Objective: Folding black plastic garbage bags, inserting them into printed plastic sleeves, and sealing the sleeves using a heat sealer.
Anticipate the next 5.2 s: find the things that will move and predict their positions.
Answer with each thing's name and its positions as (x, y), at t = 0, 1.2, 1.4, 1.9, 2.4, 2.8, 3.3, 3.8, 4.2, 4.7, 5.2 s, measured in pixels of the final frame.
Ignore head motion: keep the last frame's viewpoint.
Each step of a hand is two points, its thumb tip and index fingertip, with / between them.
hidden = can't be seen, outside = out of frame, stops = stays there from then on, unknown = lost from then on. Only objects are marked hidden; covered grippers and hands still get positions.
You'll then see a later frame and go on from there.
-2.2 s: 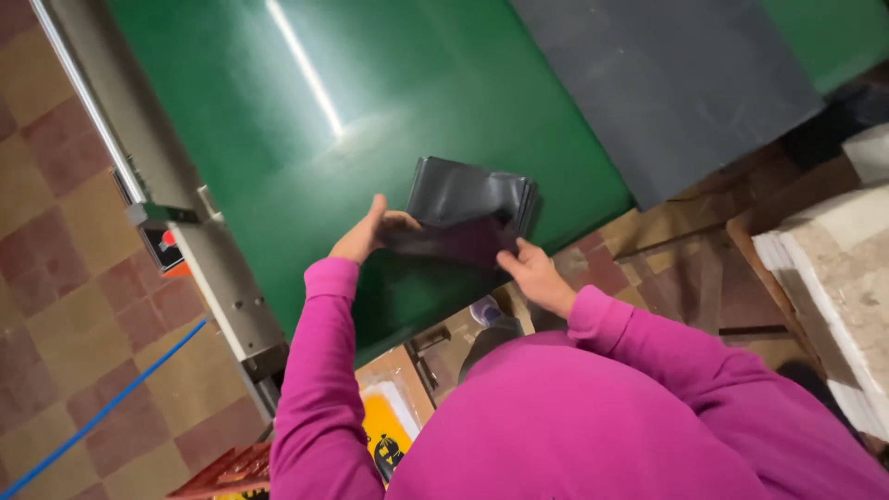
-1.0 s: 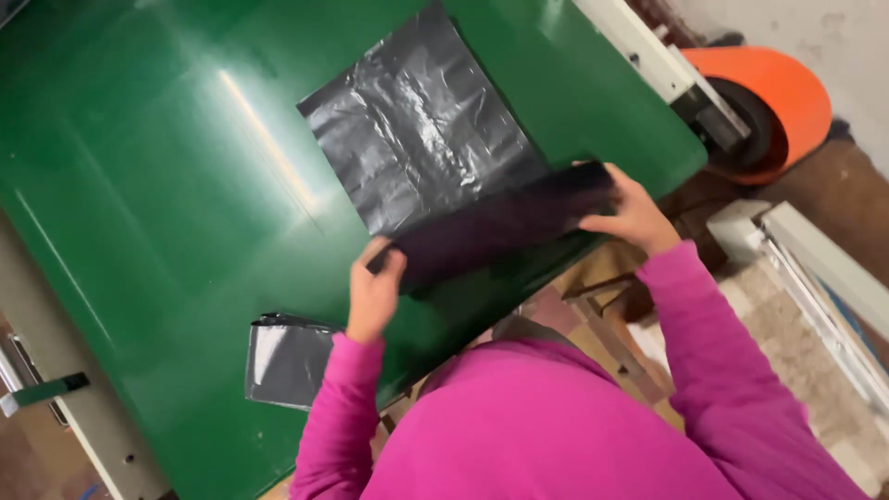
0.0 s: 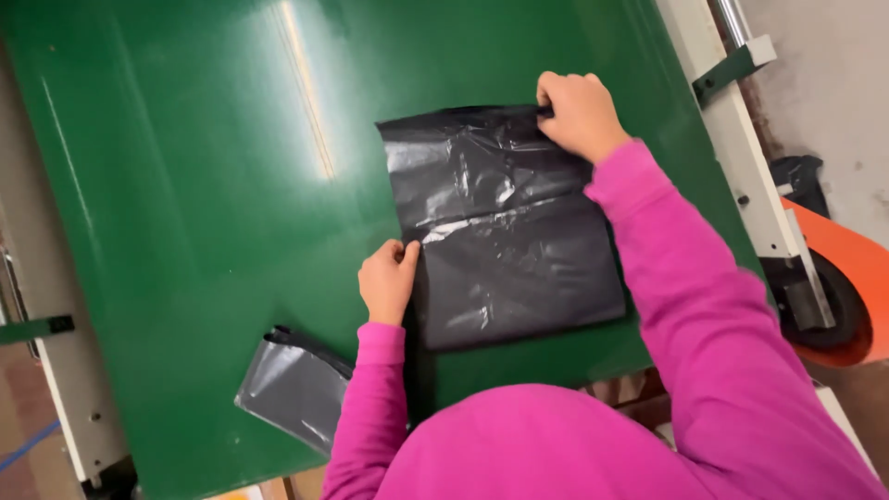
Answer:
stack of black garbage bags: (503, 225) (534, 265) (557, 271) (607, 282) (618, 313) (543, 287) (567, 271) (545, 303) (622, 355) (592, 319) (529, 346)
yellow printed plastic sleeve: outside outside outside outside outside outside outside outside (468, 309) (469, 288) (445, 298)
left hand: (414, 243)/(404, 253) (538, 336)/(508, 274) (521, 350)/(511, 308) (571, 241)/(571, 272) (572, 357)/(563, 335) outside outside outside (522, 314)/(512, 302) (518, 296)/(508, 286) (513, 300)/(498, 287)
right hand: (543, 118)/(547, 104) (558, 271)/(596, 224) (593, 325)/(615, 279) (644, 340)/(634, 326) (601, 337)/(614, 282) (537, 326)/(540, 318) (564, 302)/(568, 281) (553, 321)/(554, 309) (657, 362)/(644, 338) (630, 326)/(620, 299) (550, 342)/(538, 311)

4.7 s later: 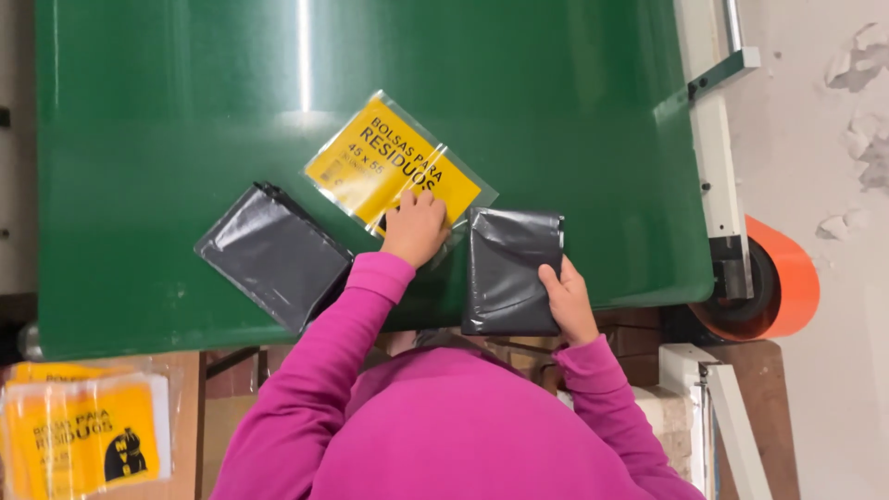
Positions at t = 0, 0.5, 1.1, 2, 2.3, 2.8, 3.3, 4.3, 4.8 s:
stack of black garbage bags: (274, 256) (274, 256) (274, 256) (261, 282) (281, 291) (364, 248) (378, 281) (307, 327) (260, 339)
stack of black garbage bags: (513, 272) (446, 285) (422, 266) hidden hidden hidden hidden hidden hidden
yellow printed plastic sleeve: (396, 169) (368, 163) (371, 158) (360, 223) (356, 266) stops
yellow printed plastic sleeve: (83, 436) (83, 436) (83, 436) (83, 436) (83, 436) (140, 404) (89, 405) (231, 206) (239, 215)
left hand: (447, 226)/(439, 214) (440, 216)/(428, 201) (362, 233)/(350, 228) (225, 252)/(192, 228) (165, 338)/(142, 325) (159, 435)/(146, 442) (28, 425)/(38, 420) (275, 269)/(257, 249) (177, 322)/(161, 317)
right hand: (542, 265)/(538, 242) (466, 265)/(462, 238) (452, 205)/(453, 213) (409, 242)/(416, 228) (296, 263)/(299, 238) (354, 255)/(359, 243) (377, 279)/(382, 267) (322, 317)/(323, 296) (285, 275)/(291, 281)

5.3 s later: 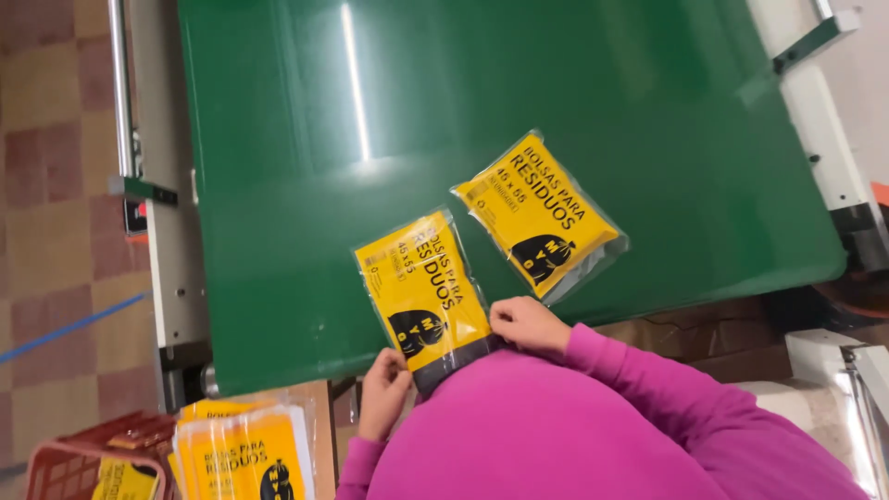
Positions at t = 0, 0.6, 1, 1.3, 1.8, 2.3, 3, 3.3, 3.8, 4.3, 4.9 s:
yellow printed plastic sleeve: (539, 215) (539, 215) hidden hidden hidden hidden hidden hidden outside outside outside
yellow printed plastic sleeve: (422, 292) (585, 211) (583, 201) (575, 193) (581, 184) (807, 283) outside outside outside outside outside
left hand: (402, 365)/(399, 363) (539, 277)/(540, 272) (614, 204)/(586, 160) (626, 216)/(580, 155) (623, 206)/(592, 154) (702, 272)/(719, 200) outside outside outside outside outside
right hand: (490, 311)/(497, 319) (654, 211)/(658, 213) (656, 223)/(660, 228) (649, 220)/(658, 211) (659, 213)/(658, 214) (722, 267)/(725, 247) outside outside outside outside outside

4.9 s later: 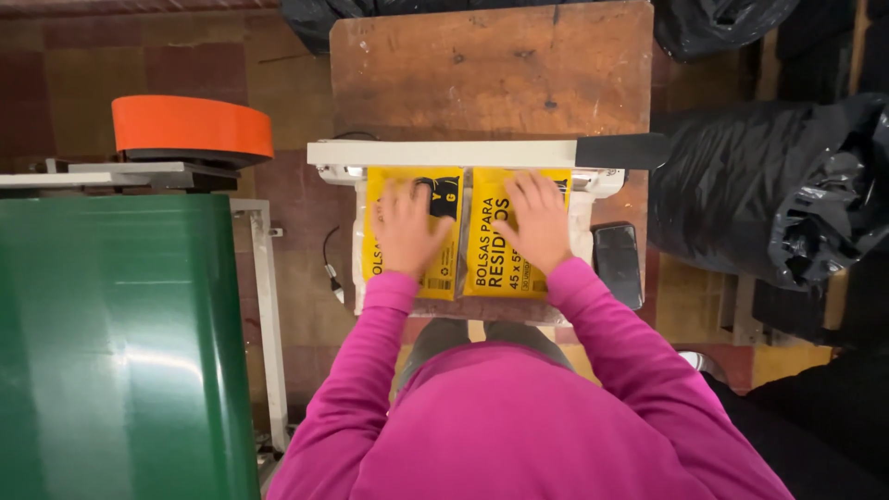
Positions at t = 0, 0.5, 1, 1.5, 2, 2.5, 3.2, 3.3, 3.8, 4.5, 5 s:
yellow printed plastic sleeve: (518, 233) (518, 241) (527, 241) (527, 241) (527, 241) (534, 243) (535, 235) (535, 238) (535, 238) (535, 238) (536, 221)
yellow printed plastic sleeve: (413, 233) (412, 239) (412, 239) (426, 231) (430, 230) (430, 236) (430, 236) (430, 236) (427, 246) (424, 248) (443, 242)
white heat sealer lever with black handle: (483, 153) (476, 163) (466, 166) (475, 160) (477, 159) (473, 167) (474, 156) (478, 159) (479, 161) (461, 161) (480, 82)
left hand: (440, 214)/(408, 183) (530, 244)/(520, 200) (495, 221)/(488, 207) (474, 226)/(419, 200) (471, 235)/(408, 217) (564, 256)/(531, 212) (539, 284)/(508, 239) (503, 276)/(484, 247) (425, 261)/(373, 240) (431, 255)/(383, 247) (437, 257)/(397, 252)
right hand: (499, 216)/(516, 179) (530, 137)/(555, 130) (526, 162)/(547, 153) (541, 165)/(565, 152) (546, 159)/(569, 149) (541, 162)/(565, 150) (542, 158)/(566, 149) (543, 159)/(566, 151) (540, 167)/(561, 160) (539, 169)/(562, 159) (580, 227)/(595, 212)

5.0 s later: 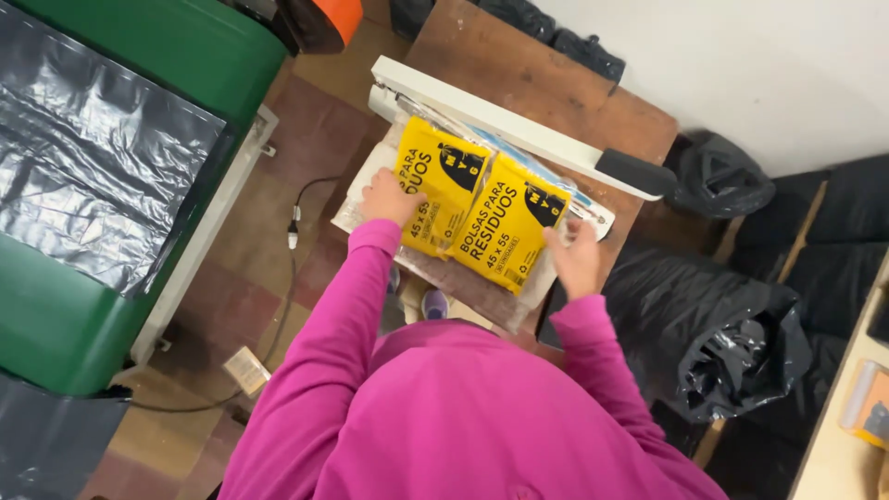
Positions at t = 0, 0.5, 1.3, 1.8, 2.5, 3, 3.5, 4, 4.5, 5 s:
yellow printed plastic sleeve: (511, 222) (507, 230) (162, 404) outside outside outside stops
yellow printed plastic sleeve: (438, 187) (391, 220) (115, 470) outside outside hidden hidden hidden hidden hidden
stack of black garbage bags: (53, 442) (53, 442) (53, 442) (53, 442) (53, 442) (53, 442) outside outside outside outside
left hand: (424, 200)/(392, 180) (376, 235)/(357, 223) (199, 490)/(189, 474) outside outside outside outside outside outside outside
right hand: (551, 228)/(566, 223) (523, 228)/(520, 216) (134, 439)/(114, 424) outside outside (235, 378)/(252, 348) (170, 426)/(172, 427) outside outside (40, 482)/(2, 493)

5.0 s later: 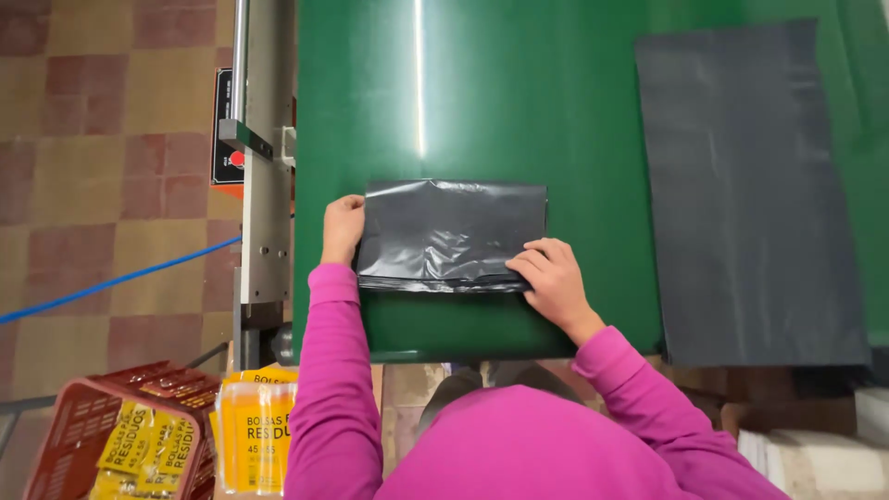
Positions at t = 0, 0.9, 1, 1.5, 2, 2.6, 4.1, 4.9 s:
stack of black garbage bags: (451, 236) (457, 286) (465, 299) (492, 286) (462, 302) stops
stack of black garbage bags: (750, 194) (750, 194) (750, 194) (750, 194) (845, 244) outside (716, 156) (765, 199)
left hand: (365, 204)/(366, 202) (418, 362)/(415, 349) (449, 352)/(438, 349) (456, 267)/(439, 268) (711, 378)/(735, 369) (755, 429)/(772, 404) (631, 172)/(619, 174) (620, 170)/(608, 170)
right hand: (525, 278)/(514, 261) (445, 365)/(430, 331) (463, 367)/(446, 347) (545, 321)/(533, 319) (739, 409)/(734, 394) outside (765, 106)/(835, 74) outside

